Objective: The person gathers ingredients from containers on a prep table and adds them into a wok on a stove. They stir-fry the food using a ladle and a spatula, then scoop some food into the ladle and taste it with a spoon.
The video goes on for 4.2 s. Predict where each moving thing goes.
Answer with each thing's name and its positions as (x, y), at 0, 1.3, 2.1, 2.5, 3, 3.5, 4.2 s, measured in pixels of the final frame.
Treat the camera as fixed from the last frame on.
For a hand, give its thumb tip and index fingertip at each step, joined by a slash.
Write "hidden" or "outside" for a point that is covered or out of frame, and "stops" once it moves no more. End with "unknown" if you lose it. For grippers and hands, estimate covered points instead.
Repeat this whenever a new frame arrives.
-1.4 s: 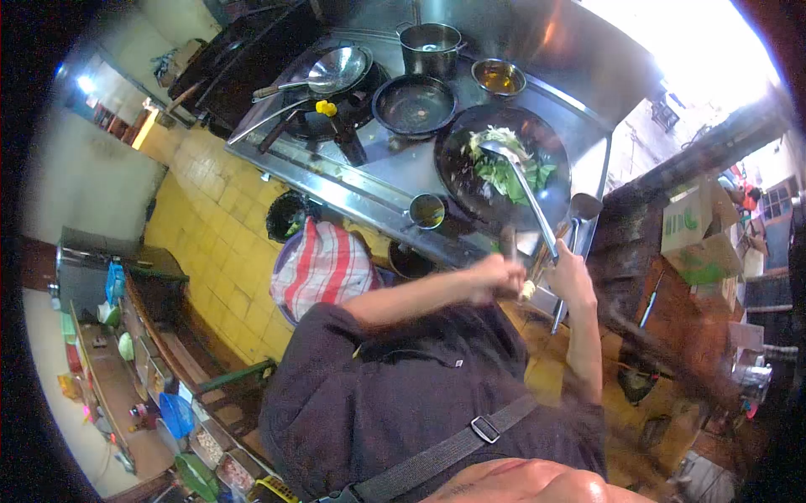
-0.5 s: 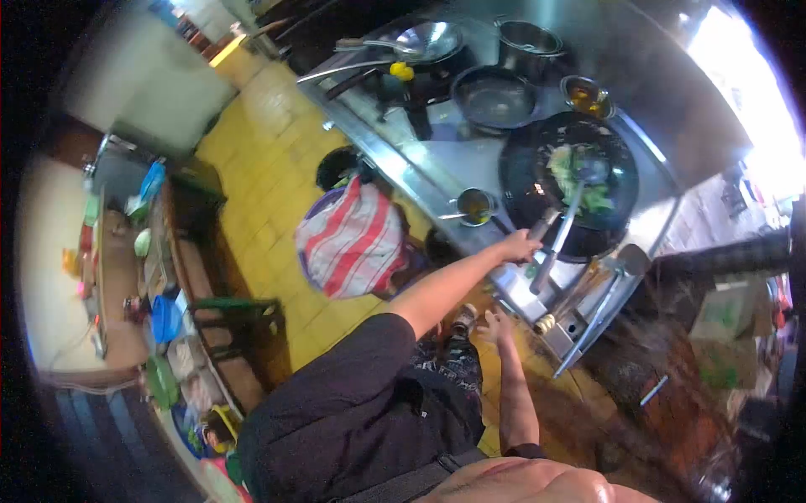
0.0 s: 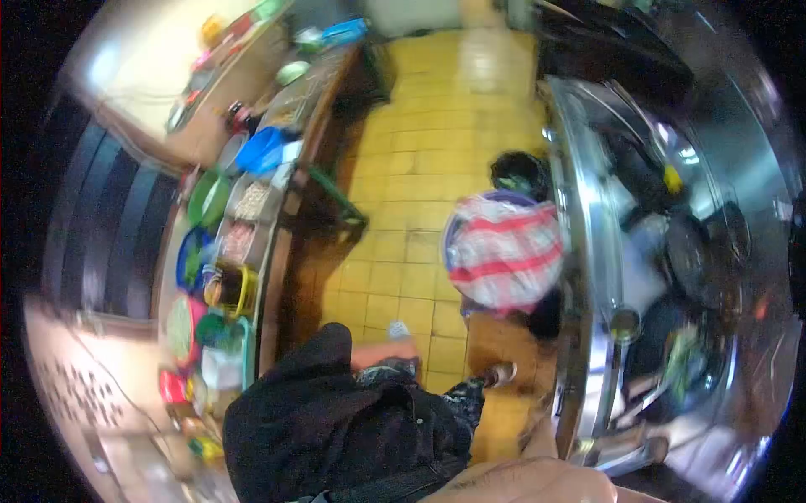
large handful of white noodles: hidden (203, 198) (177, 189) (164, 177) (157, 189) (198, 344) hidden
left hand: (424, 359)/(422, 354) (290, 267)/(295, 265) (389, 261)/(392, 269) (237, 238)/(237, 243) (179, 216)/(185, 201) (257, 377)/(242, 361) (560, 365)/(562, 395)
right hand: (548, 398)/(549, 402) (209, 203)/(194, 194) (166, 185)/(163, 185) (156, 172)/(152, 172) (153, 188)/(146, 191) (183, 340)/(188, 359) unknown

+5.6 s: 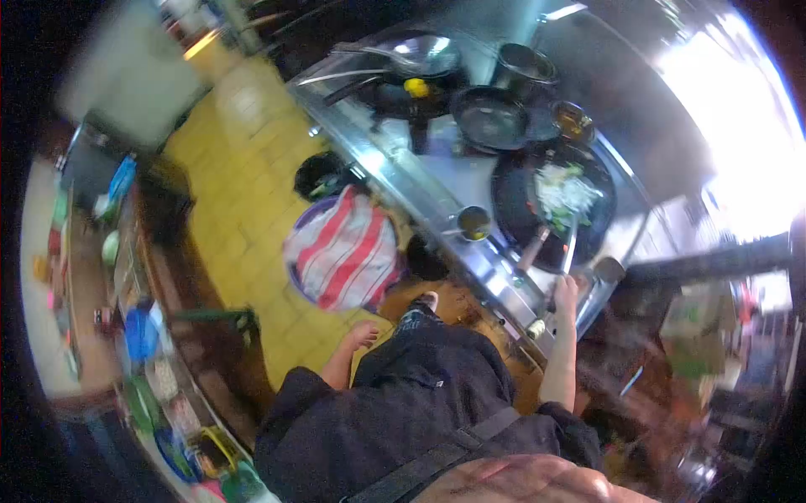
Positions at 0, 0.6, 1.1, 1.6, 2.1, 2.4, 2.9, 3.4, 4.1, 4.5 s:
left hand: (376, 322)/(377, 327) (375, 377)/(376, 378) (366, 305)/(367, 306) (371, 382)/(372, 381) (360, 337)/(363, 341) (359, 321)/(362, 321) (366, 412)/(366, 410) (293, 400)/(295, 398) (306, 441)/(309, 434) (257, 406)/(263, 404)
right hand: (561, 276)/(557, 280) (586, 300)/(591, 293) (574, 282)/(581, 277) (568, 282)/(575, 276) (590, 311)/(594, 302) (569, 297)/(572, 288) (558, 286)/(556, 297) (457, 243)/(470, 232) (127, 383)/(123, 382) (151, 408)/(152, 411)

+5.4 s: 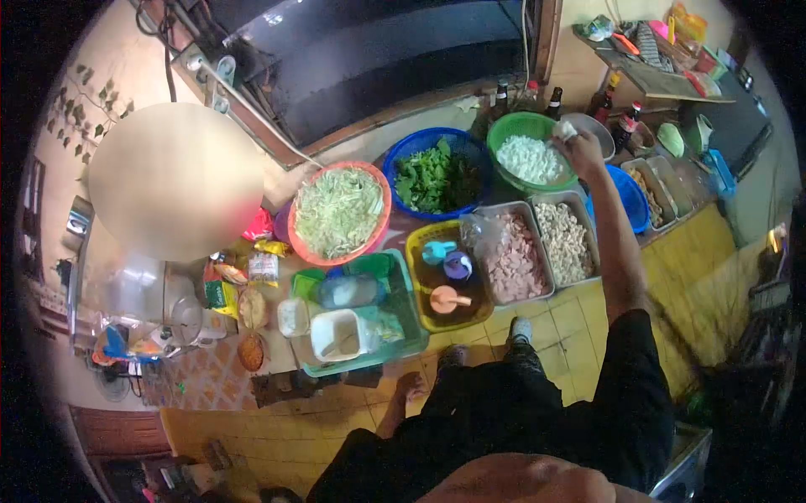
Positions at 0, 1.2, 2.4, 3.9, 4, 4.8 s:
left hand: (409, 375)/(418, 374) (453, 436)/(451, 434) outside outside outside outside

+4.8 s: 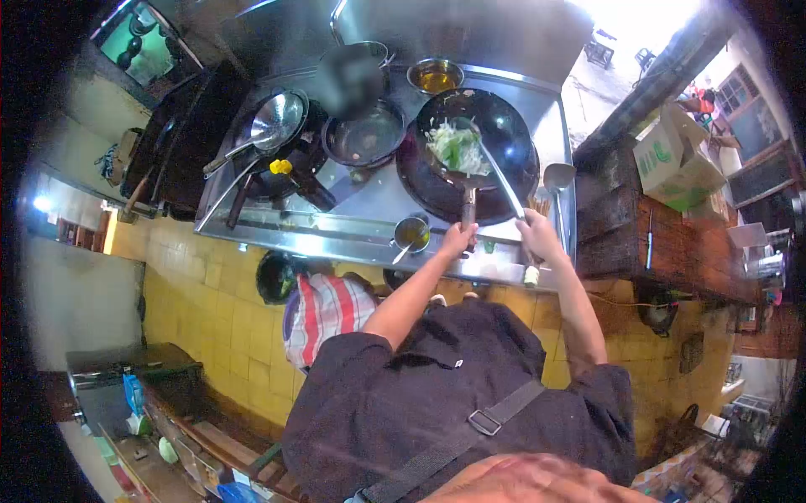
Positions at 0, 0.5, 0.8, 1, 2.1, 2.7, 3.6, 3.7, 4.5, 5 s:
black wok with wooden handle: (471, 145) (467, 153) (473, 161) (478, 163) (471, 149) (471, 149) hidden hidden hidden hidden
long steel ladle: (495, 170) (496, 186) (503, 200) (512, 196) (486, 185) (388, 292) outside outside outside outside
left hand: (476, 225)/(473, 230) (491, 220)/(487, 224) (495, 224)/(492, 227) (517, 257)/(517, 262) (499, 239)/(503, 250) (438, 355)/(431, 358) outside outside outside outside
right hand: (518, 224)/(520, 218) (541, 237)/(536, 222) (559, 252)/(553, 234) (559, 256)/(556, 242) (516, 251)/(516, 240) (490, 311)/(489, 299) outside/(375, 500) outside outside outside

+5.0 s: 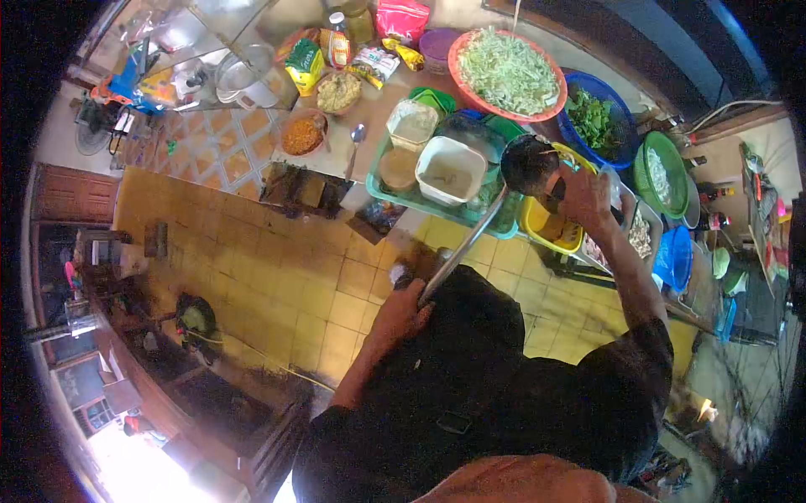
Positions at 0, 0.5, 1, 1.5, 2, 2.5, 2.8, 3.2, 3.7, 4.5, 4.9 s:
long steel ladle: (479, 229) (475, 226) (477, 210) (481, 216) (472, 225) (414, 205) (332, 220) (304, 263) (322, 246) (365, 227) (356, 222)
sauce bottle with orange cap: (557, 189) (569, 195) (564, 216) stops
sauce bottle with purple cap: hidden hidden (587, 198) (588, 153) (565, 172) (573, 188) stops
small metal seasoning spoon: (446, 180) (446, 180) (446, 180) (446, 180) (446, 180) hidden hidden hidden (455, 179) (428, 140) (440, 174)
left hand: (433, 305)/(422, 290) (422, 303)/(415, 287) (427, 294)/(417, 281) (429, 299)/(420, 286) (428, 304)/(421, 289) (394, 303)/(386, 287) (344, 323)/(336, 318) (323, 348)/(319, 346) (332, 334)/(327, 331) (356, 322)/(345, 315) (357, 318)/(343, 311)
right hand: (566, 196)/(563, 174) (560, 217)/(573, 191) (588, 210)/(597, 195) (593, 170)/(599, 136) (568, 187)/(581, 161) (507, 170)/(509, 158) (431, 175)/(434, 171) (437, 172)/(441, 168) (476, 157)/(470, 162) (482, 126)/(479, 129) (441, 167)/(446, 164)

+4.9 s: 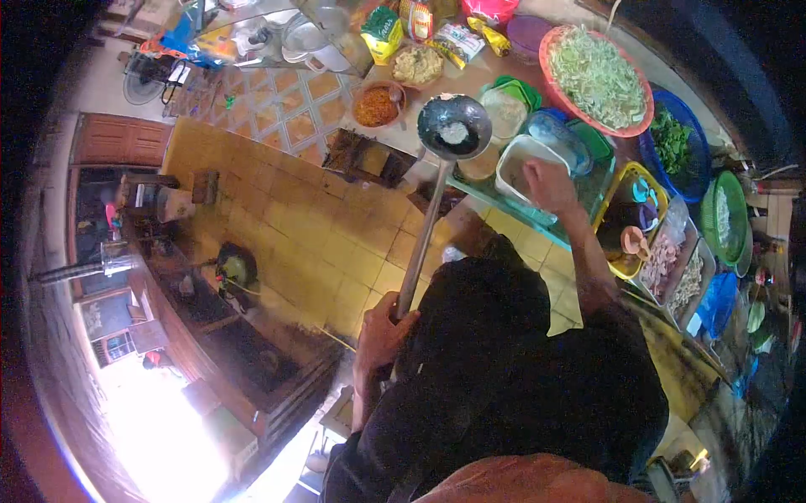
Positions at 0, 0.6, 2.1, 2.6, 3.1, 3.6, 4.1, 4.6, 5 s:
long steel ladle: (431, 214) (430, 207) (460, 188) (472, 188) (466, 182) (533, 172) (619, 188) (642, 251) (657, 314)
small metal seasoning spoon: (523, 176) (532, 177) (561, 131) (542, 131) (562, 143) hidden hidden hidden hidden
left hand: (416, 314)/(403, 303) (419, 309)/(407, 301) (440, 291)/(424, 282) (445, 286)/(429, 276) (441, 282)/(428, 273) (481, 268)/(469, 263) (572, 260)/(561, 257) (595, 317)/(587, 304) (617, 366)/(611, 352)
right hand: (525, 170)/(530, 166) (573, 165)/(564, 169) (603, 136)/(592, 134) (575, 140)/(573, 140) (578, 144)/(577, 143) (664, 219)/(678, 213) (679, 304)/(688, 302) (671, 291)/(672, 295) (697, 297)/(696, 291)

